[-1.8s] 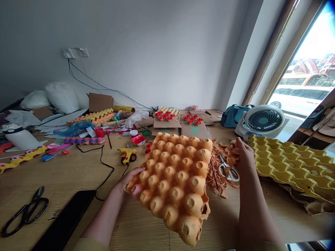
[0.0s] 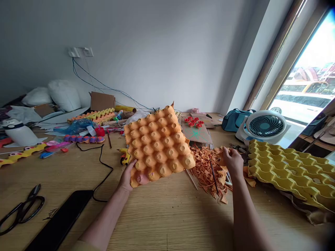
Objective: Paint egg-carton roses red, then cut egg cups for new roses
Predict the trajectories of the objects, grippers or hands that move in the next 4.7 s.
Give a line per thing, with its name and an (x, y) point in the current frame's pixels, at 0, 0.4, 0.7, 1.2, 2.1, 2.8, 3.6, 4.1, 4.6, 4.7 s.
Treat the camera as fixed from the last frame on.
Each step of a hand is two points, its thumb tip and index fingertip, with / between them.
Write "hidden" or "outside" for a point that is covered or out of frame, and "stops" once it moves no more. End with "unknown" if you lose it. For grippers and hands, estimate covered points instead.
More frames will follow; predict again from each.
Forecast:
orange egg tray: (158, 146) (159, 146) (157, 143) (159, 142) (167, 153) (171, 161) (167, 147) (175, 161) (171, 185) (170, 188)
left hand: (137, 160)/(141, 154) (139, 160)/(141, 154) (138, 158)/(140, 153) (148, 164)/(149, 155) (123, 154)/(132, 150) (142, 163)/(147, 156) (149, 166)/(151, 156) (153, 185)/(158, 175) (143, 162)/(155, 162) (142, 162)/(156, 163)
right hand: (222, 147)/(225, 154) (213, 145)/(211, 145) (195, 147)/(185, 144) (180, 161)/(178, 150) (194, 156)/(192, 151) (206, 153)/(199, 150) (202, 152)/(199, 147) unknown

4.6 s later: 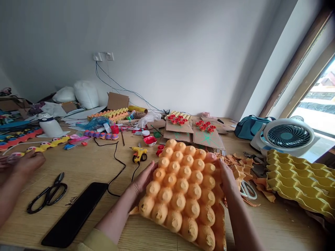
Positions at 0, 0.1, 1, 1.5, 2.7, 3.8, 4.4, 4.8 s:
orange egg tray: (183, 188) (182, 191) (184, 198) (184, 199) (184, 197) (184, 195) stops
left hand: (156, 161)/(167, 163) (156, 162)/(168, 164) (169, 171)/(175, 167) (171, 171)/(176, 169) (169, 170)/(173, 167) (168, 168)/(173, 166) stops

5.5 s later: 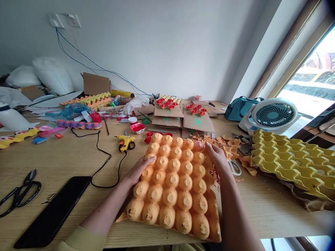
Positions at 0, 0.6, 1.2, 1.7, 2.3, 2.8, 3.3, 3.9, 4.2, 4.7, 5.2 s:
orange egg tray: (172, 181) (171, 181) (174, 182) (169, 171) (170, 169) (169, 169) (169, 168) (168, 167) (167, 164) (165, 162) (164, 162)
left hand: (156, 157)/(162, 154) (156, 156)/(163, 153) (155, 155)/(164, 156) (151, 152)/(155, 150) (150, 151)/(155, 148) (150, 151)/(155, 149) (149, 150)/(155, 148) (148, 150)/(156, 152) (145, 149)/(150, 146) (143, 148)/(148, 144) (142, 148)/(147, 146)
right hand: (206, 143)/(206, 152) (205, 145)/(202, 145) (210, 142)/(205, 140) (200, 144)/(199, 151) (193, 146)/(201, 157) (195, 146)/(200, 156) (196, 145)/(202, 156) (198, 143)/(198, 153) (196, 145)/(193, 153) (189, 150)/(195, 159) (190, 153)/(188, 160)

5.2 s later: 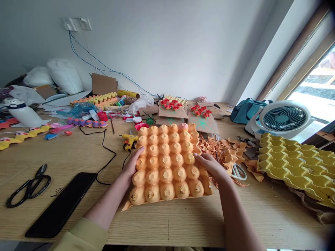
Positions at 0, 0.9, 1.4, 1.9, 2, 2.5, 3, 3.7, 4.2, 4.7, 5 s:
orange egg tray: (167, 162) (164, 167) (164, 164) (162, 160) (162, 159) (161, 157) (160, 156) (157, 154) (157, 152) stops
left hand: (146, 148)/(151, 146) (142, 148)/(150, 152) (141, 149)/(149, 150) (140, 145)/(148, 145) (140, 145)/(147, 144) (139, 144)/(148, 144) (138, 144)/(146, 143) (134, 143)/(140, 140) (134, 142)/(141, 140) (134, 142)/(144, 141) (135, 142)/(144, 140)
right hand: (194, 154)/(191, 162) (190, 173)/(197, 182) (193, 165)/(197, 174) unknown

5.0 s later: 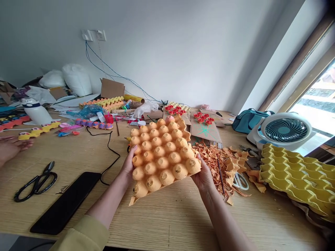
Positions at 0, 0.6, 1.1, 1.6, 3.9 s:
orange egg tray: (161, 153) (162, 152) (156, 149) (160, 154) (169, 175)
torn orange egg-carton piece: hidden hidden (239, 153) (232, 146) hidden
left hand: (140, 145)/(149, 144) (139, 145)/(147, 142) (134, 143)/(141, 139) (140, 146)/(147, 143) (150, 153)/(160, 154)
right hand: (196, 153)/(189, 151) (203, 151)/(196, 151) (233, 153)/(224, 157) (230, 150)/(232, 151) (206, 150)/(205, 159)

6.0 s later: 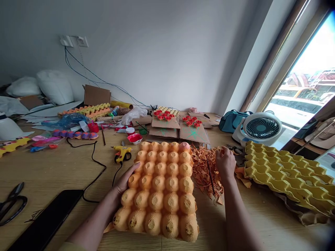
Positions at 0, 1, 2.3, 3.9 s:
orange egg tray: (159, 185) (158, 171) (177, 142) (229, 139)
left hand: (143, 164)/(150, 165) (135, 159)/(143, 157) (150, 144)/(162, 139) (201, 139)/(206, 134)
right hand: (218, 151)/(220, 148) (187, 163)/(182, 159) (169, 179)/(165, 176) (197, 170)/(202, 154)

